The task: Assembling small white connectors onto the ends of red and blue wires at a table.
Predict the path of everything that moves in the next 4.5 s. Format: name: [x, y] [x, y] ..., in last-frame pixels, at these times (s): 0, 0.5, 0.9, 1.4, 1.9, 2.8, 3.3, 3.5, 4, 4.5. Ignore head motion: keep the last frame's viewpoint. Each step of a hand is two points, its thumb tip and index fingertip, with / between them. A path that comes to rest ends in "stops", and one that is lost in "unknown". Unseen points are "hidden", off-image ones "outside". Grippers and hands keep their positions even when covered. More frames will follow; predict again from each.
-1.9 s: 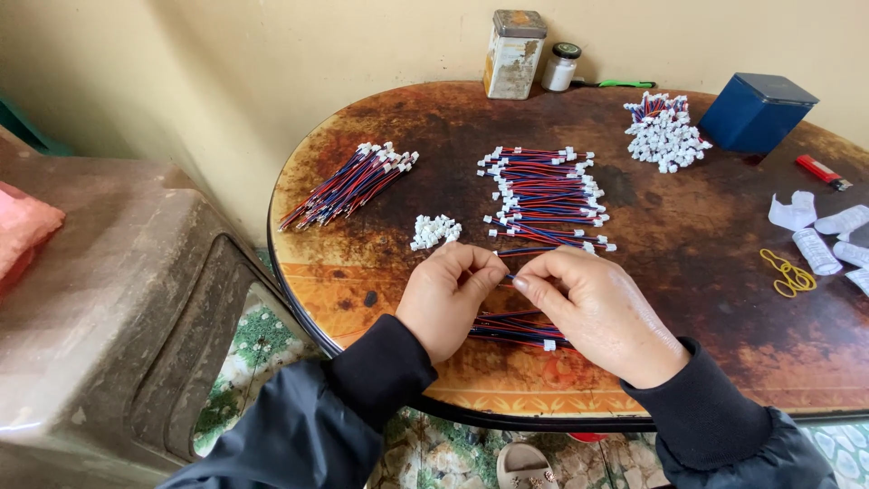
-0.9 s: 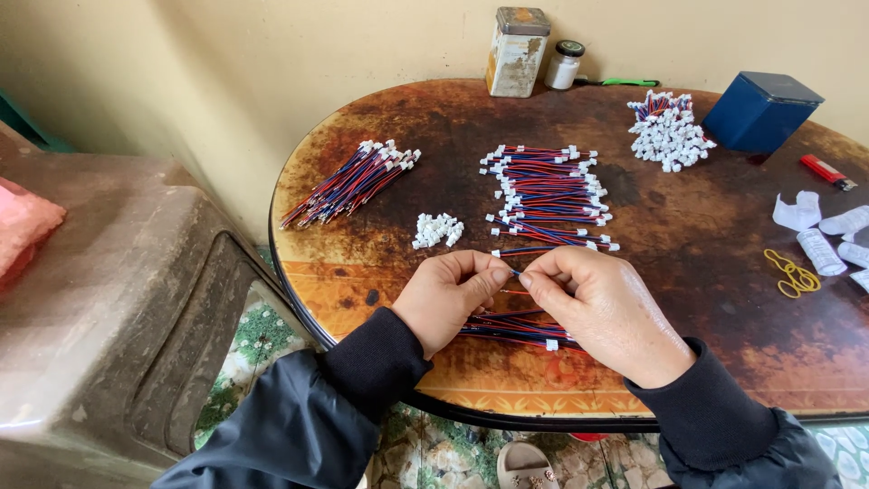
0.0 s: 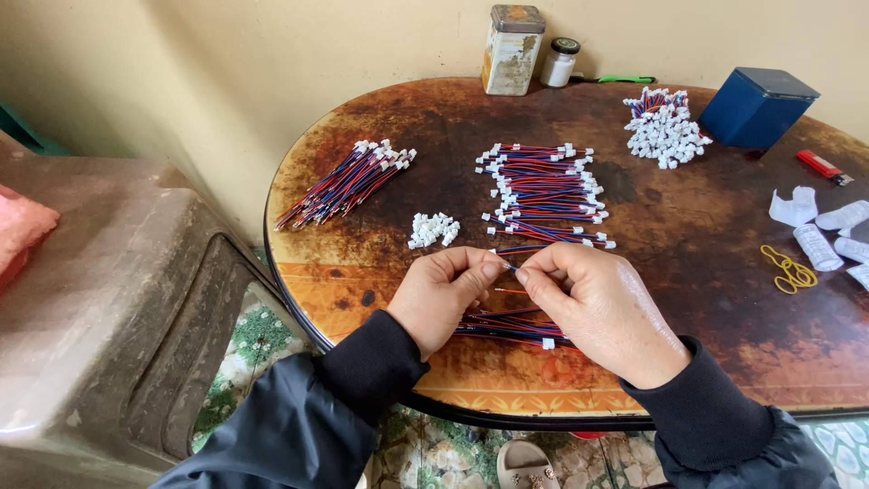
left hand: [498, 264]/[502, 269] [501, 270]/[502, 274] [424, 240]/[429, 231] [445, 263]/[441, 251] [475, 265]/[477, 259] [499, 283]/[503, 268] stops

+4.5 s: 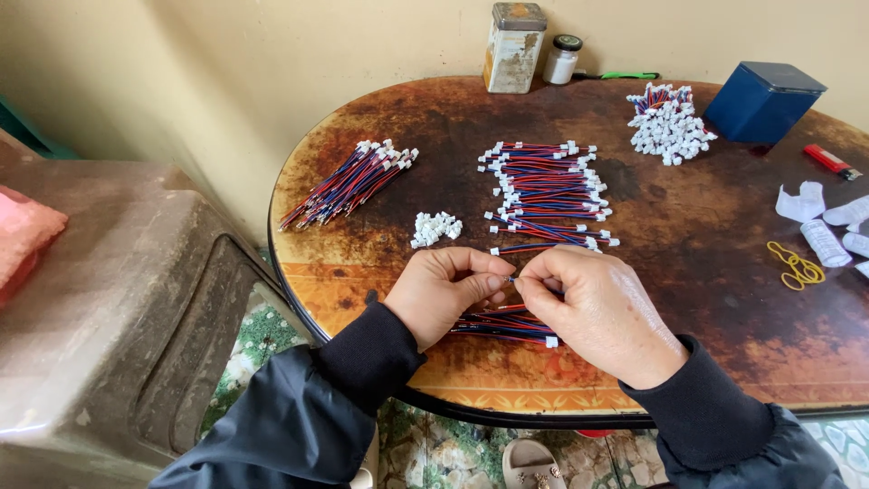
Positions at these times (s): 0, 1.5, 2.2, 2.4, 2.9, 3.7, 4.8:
red and blue wire: [513, 280] [511, 279] [510, 267] [510, 268] [508, 269] [536, 233] [522, 242]
red and blue wire: hidden hidden hidden hidden hidden [528, 311] [536, 261]
small white connector: [509, 278] hidden [496, 271] [497, 272] [499, 273] [493, 230] [473, 246]
left hand: [504, 279]/[508, 269] [508, 274]/[513, 267] [492, 264]/[498, 261] [492, 265]/[498, 262] [499, 269]/[502, 266] [489, 241]/[497, 226] [476, 262]/[474, 275]
right hand: [522, 285]/[529, 293] [525, 282]/[517, 282] [516, 277]/[522, 282] [519, 275]/[525, 282] [515, 272]/[522, 281] [555, 303]/[550, 295] [585, 270]/[585, 260]

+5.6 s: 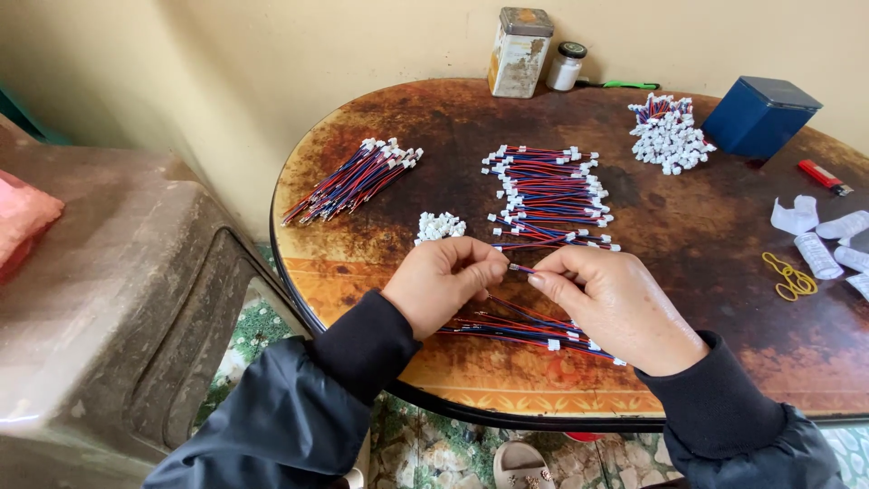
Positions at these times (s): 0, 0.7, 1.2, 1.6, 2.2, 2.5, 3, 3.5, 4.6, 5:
left hand: [504, 267]/[504, 267] [504, 265]/[505, 268] [419, 219]/[426, 213] [424, 244]/[430, 244] [448, 259]/[442, 252] [473, 253]/[478, 244] [507, 280]/[507, 269] [504, 277]/[506, 266] [505, 280]/[507, 274] [507, 273]/[509, 267]
right hand: [540, 277]/[531, 281] [535, 266]/[525, 256] [543, 274]/[537, 277] [541, 280]/[533, 281] [538, 282]/[531, 283] [537, 282]/[530, 286] [535, 287]/[531, 289] [531, 292]/[527, 296] [525, 291]/[527, 296] [531, 284]/[524, 289]

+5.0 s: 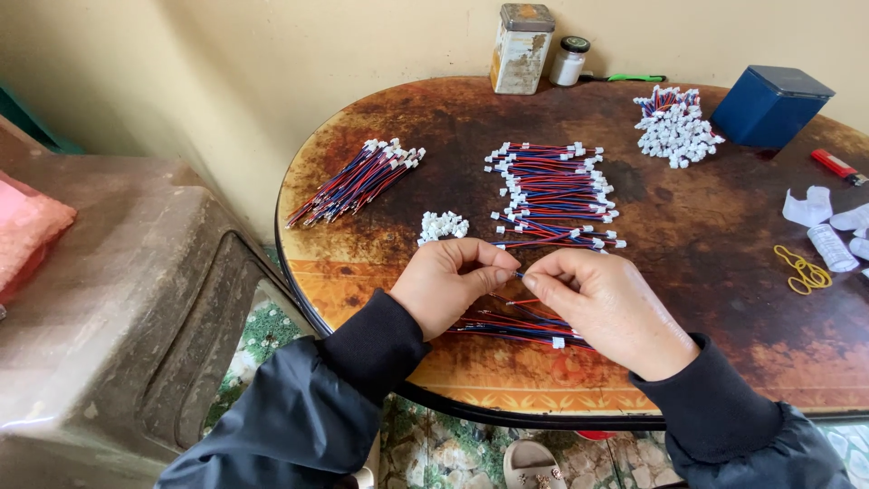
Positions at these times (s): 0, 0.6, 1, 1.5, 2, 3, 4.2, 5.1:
red and blue wire: [521, 277] [522, 276] [521, 275] [524, 272] [517, 271] [522, 273] [541, 256] [541, 256]
red and blue wire: hidden hidden hidden hidden hidden hidden [544, 320] [552, 290]
small white connector: hidden hidden hidden [514, 270] [503, 269] [508, 270] [502, 250] [502, 250]
left hand: [510, 270]/[513, 264] [515, 272]/[518, 264] [514, 276]/[513, 267] [510, 268]/[513, 265] [498, 262]/[504, 260] [502, 265]/[507, 263] [523, 316]/[517, 302] [556, 306]/[550, 267]
right hand: [535, 282]/[528, 286] [531, 283]/[528, 283] [532, 282]/[530, 284] [535, 275]/[523, 274] [522, 290]/[523, 289] [528, 278]/[532, 287] [597, 335]/[594, 324] [572, 302]/[579, 304]

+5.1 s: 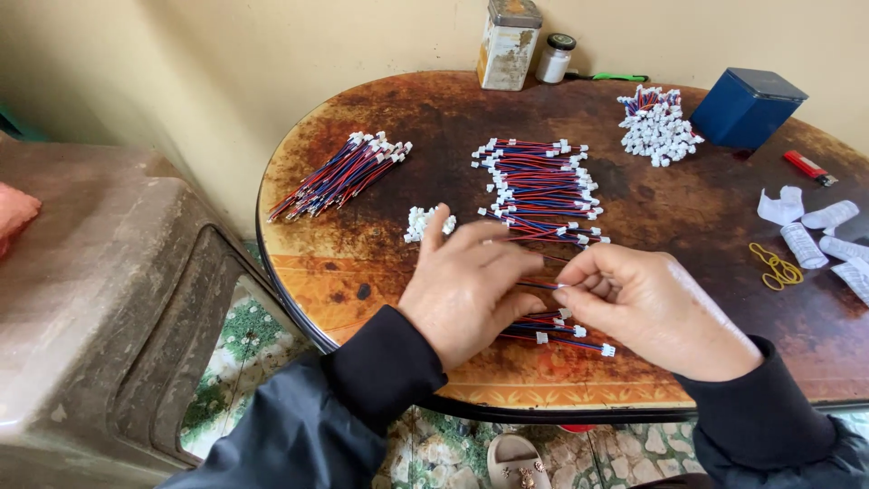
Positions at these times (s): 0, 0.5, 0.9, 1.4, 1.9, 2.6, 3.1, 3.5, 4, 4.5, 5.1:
red and blue wire: [538, 285] [530, 281] [528, 276] [510, 271] stops
left hand: [542, 302]/[536, 263] [506, 279]/[511, 289] [482, 274]/[473, 287] [484, 259]/[491, 264] [494, 263]/[495, 271] [490, 261]/[496, 274] [495, 259]/[498, 263] [492, 258]/[494, 268] [494, 262]/[496, 267] [497, 264]/[499, 269] [429, 239]/[435, 229]
right hand: [557, 298]/[564, 299] [550, 287]/[550, 291] [569, 262]/[564, 250] [525, 277]/[516, 281] [526, 274]/[520, 284] [519, 272]/[515, 280] [520, 269]/[519, 282] [517, 271]/[515, 275] [521, 267]/[520, 275] [519, 267]/[519, 278] [522, 277]/[515, 282]

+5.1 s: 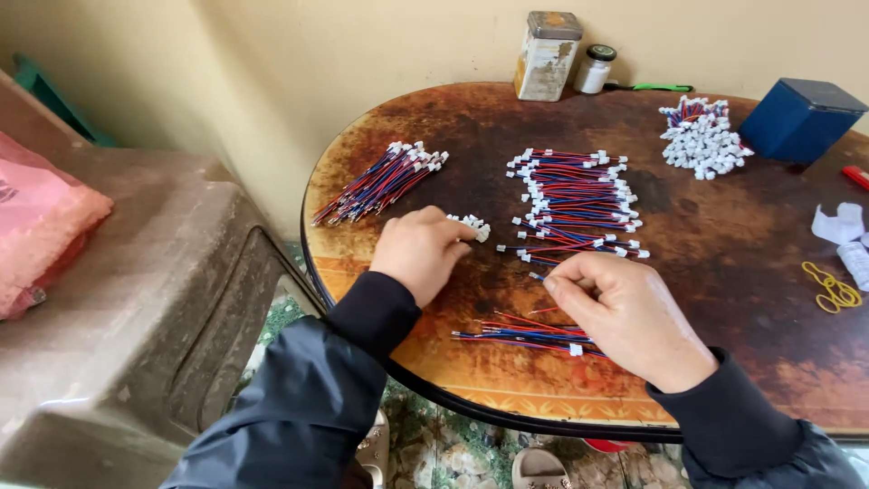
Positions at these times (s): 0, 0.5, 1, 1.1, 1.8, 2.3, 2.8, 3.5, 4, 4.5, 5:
left hand: [464, 246]/[470, 237] [474, 250]/[471, 246] [476, 258]/[470, 253] [477, 256]/[467, 249] [534, 281]/[544, 272] [535, 287]/[543, 278] [532, 284]/[540, 276] [531, 283]/[538, 279] stops

